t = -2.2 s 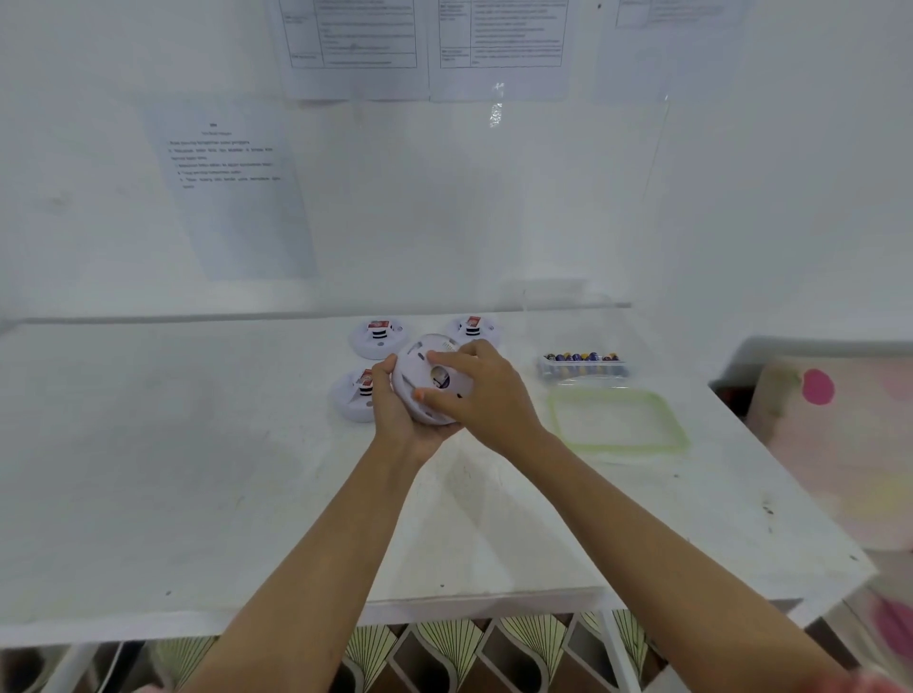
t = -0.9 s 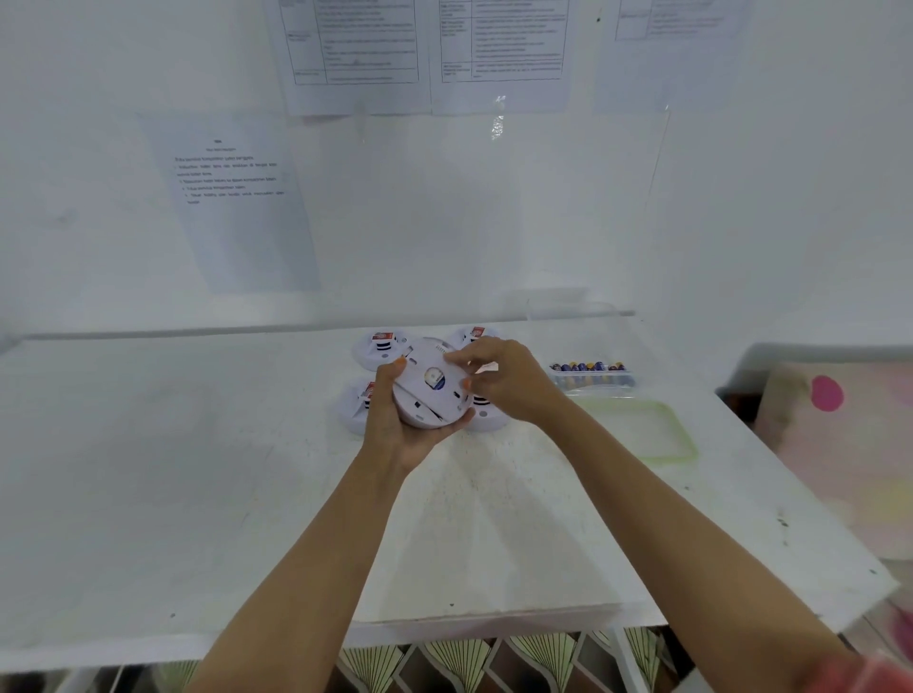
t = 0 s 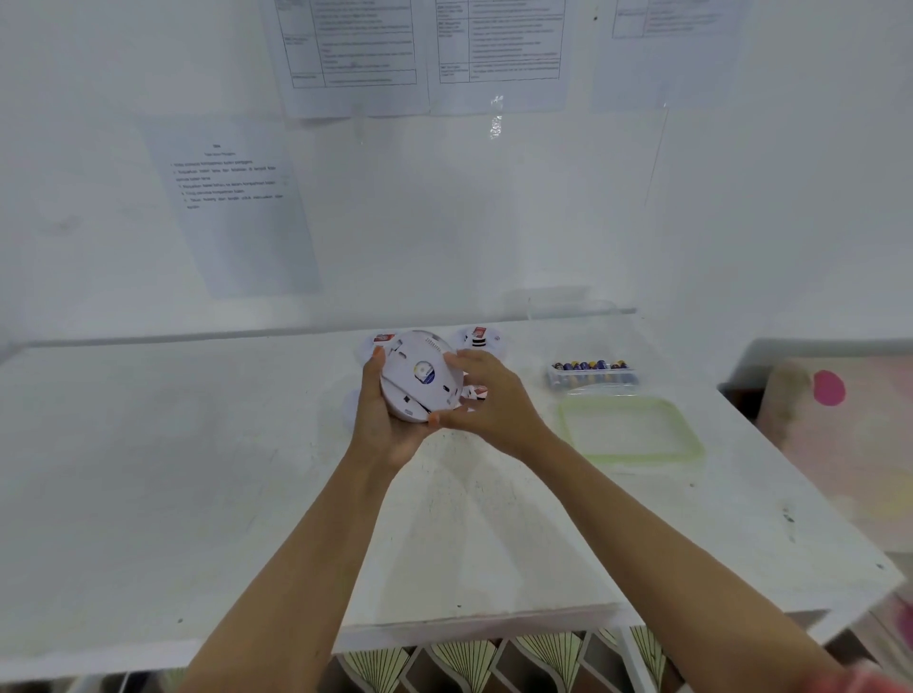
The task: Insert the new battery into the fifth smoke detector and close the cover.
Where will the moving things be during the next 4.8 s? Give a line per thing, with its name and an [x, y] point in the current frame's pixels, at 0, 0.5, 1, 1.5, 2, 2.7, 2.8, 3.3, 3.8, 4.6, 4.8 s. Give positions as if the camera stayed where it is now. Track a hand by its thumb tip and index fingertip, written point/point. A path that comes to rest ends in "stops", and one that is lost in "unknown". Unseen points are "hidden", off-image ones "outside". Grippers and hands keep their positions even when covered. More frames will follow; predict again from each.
white round smoke detector: [421, 376] [436, 384] [439, 388] [434, 382] [439, 382] [441, 380] [440, 380] [444, 371] [453, 372] stops
left hand: [392, 340]/[422, 348] [404, 351]/[413, 330] [404, 357]/[429, 344] [403, 352]/[428, 342] [406, 350]/[427, 337] [403, 351]/[424, 336] [402, 350]/[425, 336] [404, 339]/[437, 329] [416, 339]/[448, 333] stops
right hand: [432, 418]/[445, 356] [443, 417]/[460, 360] [445, 420]/[460, 364] [445, 416]/[460, 359] [446, 413]/[464, 361] [439, 402]/[463, 366] [438, 401]/[460, 363] [434, 397]/[452, 345] [446, 397]/[463, 348] [444, 393]/[456, 351] [443, 391]/[452, 346]

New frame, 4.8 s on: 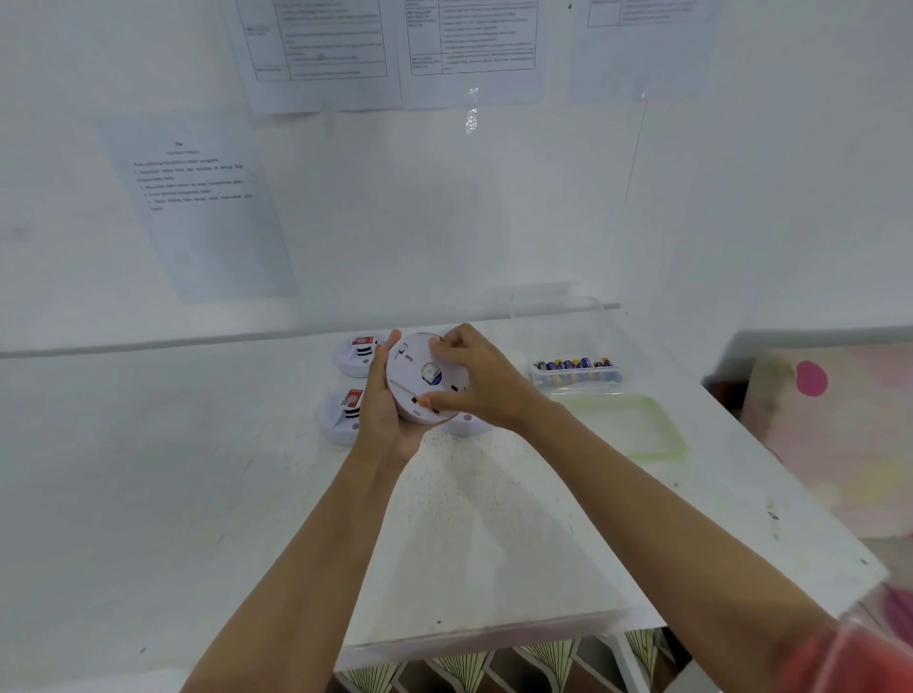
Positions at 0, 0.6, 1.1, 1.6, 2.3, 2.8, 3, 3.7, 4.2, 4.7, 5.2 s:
white round smoke detector: [428, 379] [422, 378] [416, 369] [413, 372] [418, 371] [423, 371] [426, 371] [428, 372] [437, 349] [462, 351] [433, 363]
left hand: [392, 341]/[426, 335] [387, 343]/[412, 334] [380, 339]/[412, 328] [377, 341]/[407, 330] [380, 343]/[396, 328] [390, 343]/[405, 330] [394, 340]/[407, 331] [402, 348]/[413, 339] [411, 323]/[429, 309] [432, 357]/[438, 350] [391, 364]/[398, 349]
right hand: [419, 397]/[429, 349] [412, 392]/[432, 340] [424, 401]/[441, 348] [419, 408]/[438, 358] [411, 389]/[438, 357] [406, 380]/[436, 342] [407, 374]/[439, 352] [413, 368]/[442, 367] [427, 352]/[420, 352] [493, 344]/[457, 332] [444, 391]/[452, 334]

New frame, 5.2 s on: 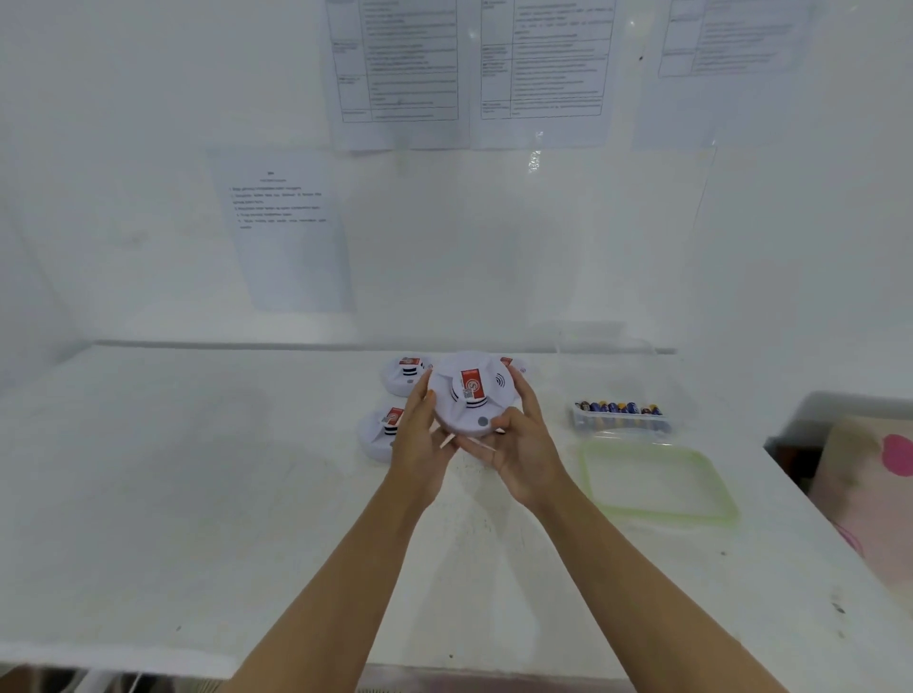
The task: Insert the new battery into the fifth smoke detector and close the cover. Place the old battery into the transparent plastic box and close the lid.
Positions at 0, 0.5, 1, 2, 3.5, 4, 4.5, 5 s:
white round smoke detector: [472, 391] [459, 405] [461, 409] [459, 408] [318, 379] [331, 386] [328, 393] [324, 396]
left hand: [432, 389]/[440, 374] [415, 392]/[429, 378] [423, 396]/[432, 376] [419, 392]/[433, 378] [297, 372]/[315, 360] [308, 380]/[323, 374] [303, 394]/[304, 396] [355, 344]/[360, 338]
right hand: [480, 421]/[494, 365] [459, 440]/[479, 377] [462, 438]/[484, 382] [460, 437]/[483, 383] [350, 389]/[349, 363] [352, 393]/[357, 379] [354, 393]/[335, 391] [394, 367]/[393, 358]

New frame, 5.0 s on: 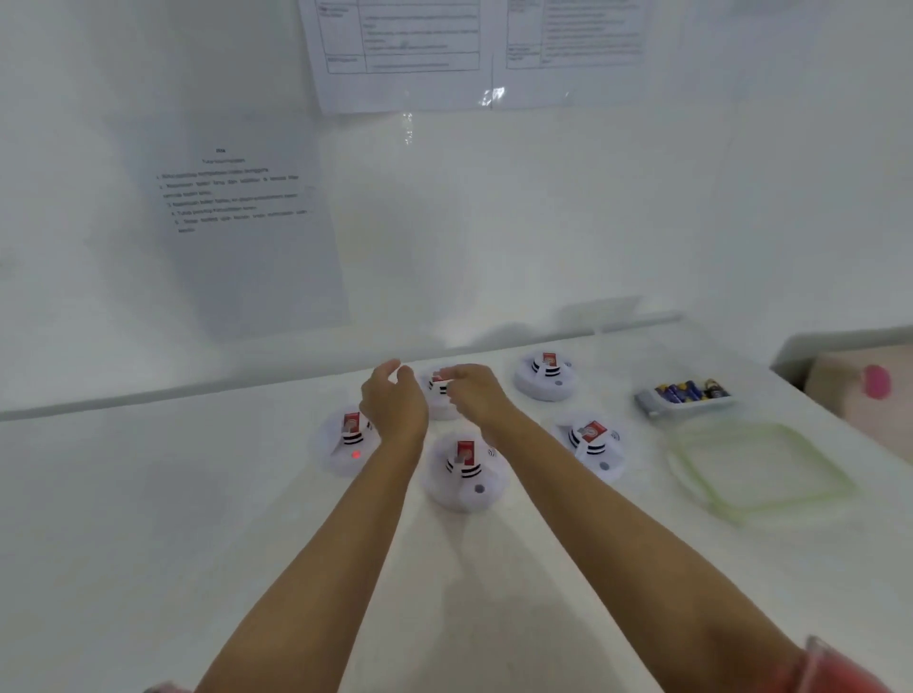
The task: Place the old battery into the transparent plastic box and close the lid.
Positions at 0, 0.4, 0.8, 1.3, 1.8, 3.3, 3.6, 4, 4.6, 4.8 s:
clear plastic lid with green rim: [759, 467] [759, 467] [759, 467] [734, 469] [757, 465] [649, 316] stops
left hand: [396, 371]/[393, 360] [593, 378]/[590, 374] [689, 420]/[668, 415] [676, 468]/[651, 447] [674, 467]/[692, 460] [607, 326]/[588, 316] [602, 334]/[580, 328] [606, 334]/[591, 327] [601, 332]/[589, 333] [605, 328]/[599, 332]
right hand: [452, 391]/[439, 378] [675, 395]/[653, 379] [802, 404]/[783, 400] [810, 448]/[800, 434] [844, 448]/[856, 438] [713, 305]/[702, 305] [701, 320]/[702, 309] [697, 320]/[688, 310] [689, 315]/[683, 313] [689, 314]/[690, 319]

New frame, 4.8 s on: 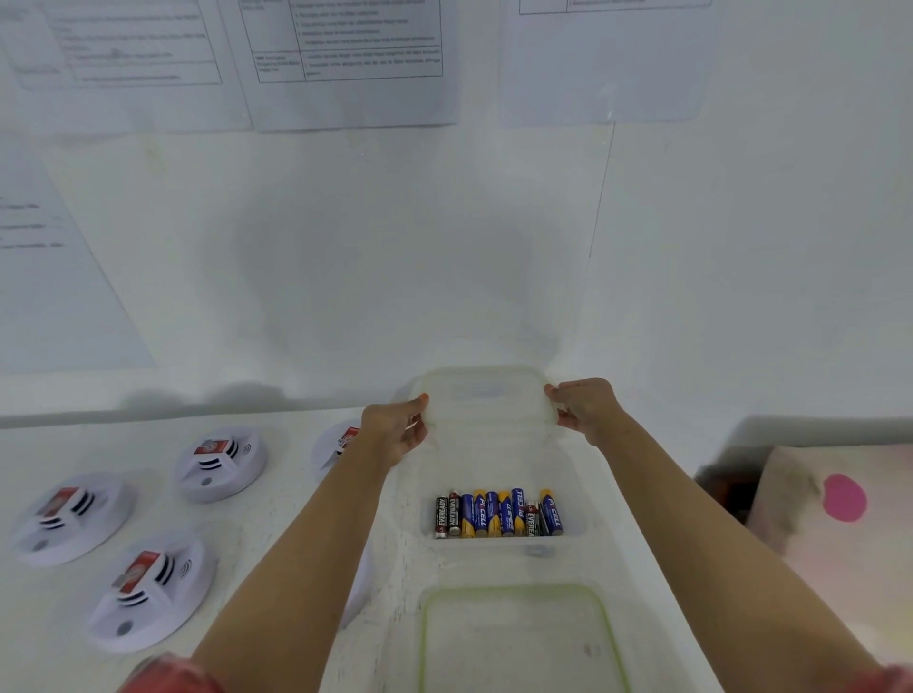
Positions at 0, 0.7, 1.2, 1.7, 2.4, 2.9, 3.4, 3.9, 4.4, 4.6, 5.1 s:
clear plastic lid with green rim: [519, 644] [519, 644] [519, 644] [519, 644] [519, 644] [519, 644] [519, 644] [519, 644] [528, 660] [526, 567] [486, 453]
left hand: [431, 402]/[421, 406] [428, 404]/[413, 401] [425, 403]/[417, 409] [432, 393]/[422, 374] [474, 434]/[472, 384] [474, 439]/[468, 388] [388, 479]/[393, 456] [397, 666]/[391, 610] outside/[407, 620] [385, 620]/[402, 574] [359, 501]/[380, 449]
right hand: [544, 393]/[547, 399] [544, 399]/[545, 394] [551, 396]/[553, 399] [554, 397]/[550, 403] [485, 383]/[491, 376] [496, 366]/[500, 350] [608, 479]/[612, 477] [610, 639]/[619, 586] outside [665, 633]/[645, 608] [617, 475]/[584, 451]

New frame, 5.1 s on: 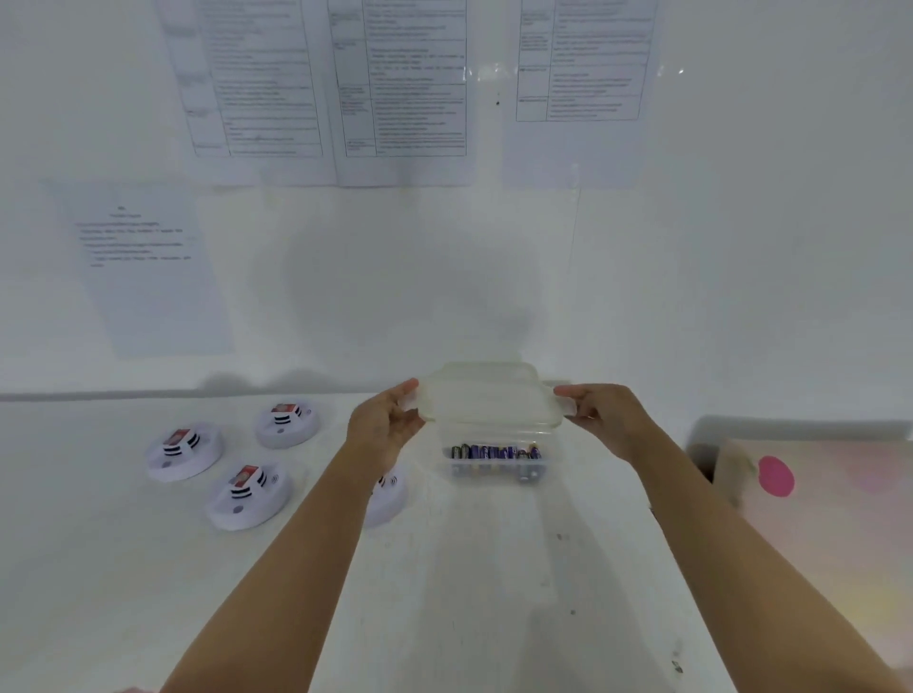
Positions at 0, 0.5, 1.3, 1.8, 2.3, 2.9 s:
clear plastic lid with green rim: [489, 399] [500, 436] [499, 440] [498, 439] [502, 437] [492, 443]
left hand: [404, 421]/[418, 389] [440, 428]/[437, 415] [449, 434]/[434, 434] [443, 432]/[440, 434] [488, 473]/[480, 414] [481, 472]/[467, 412]
right hand: [576, 408]/[555, 395] [557, 426]/[553, 417] [545, 423]/[576, 423] [548, 424]/[554, 428] [483, 416]/[495, 416] [492, 410]/[503, 397]

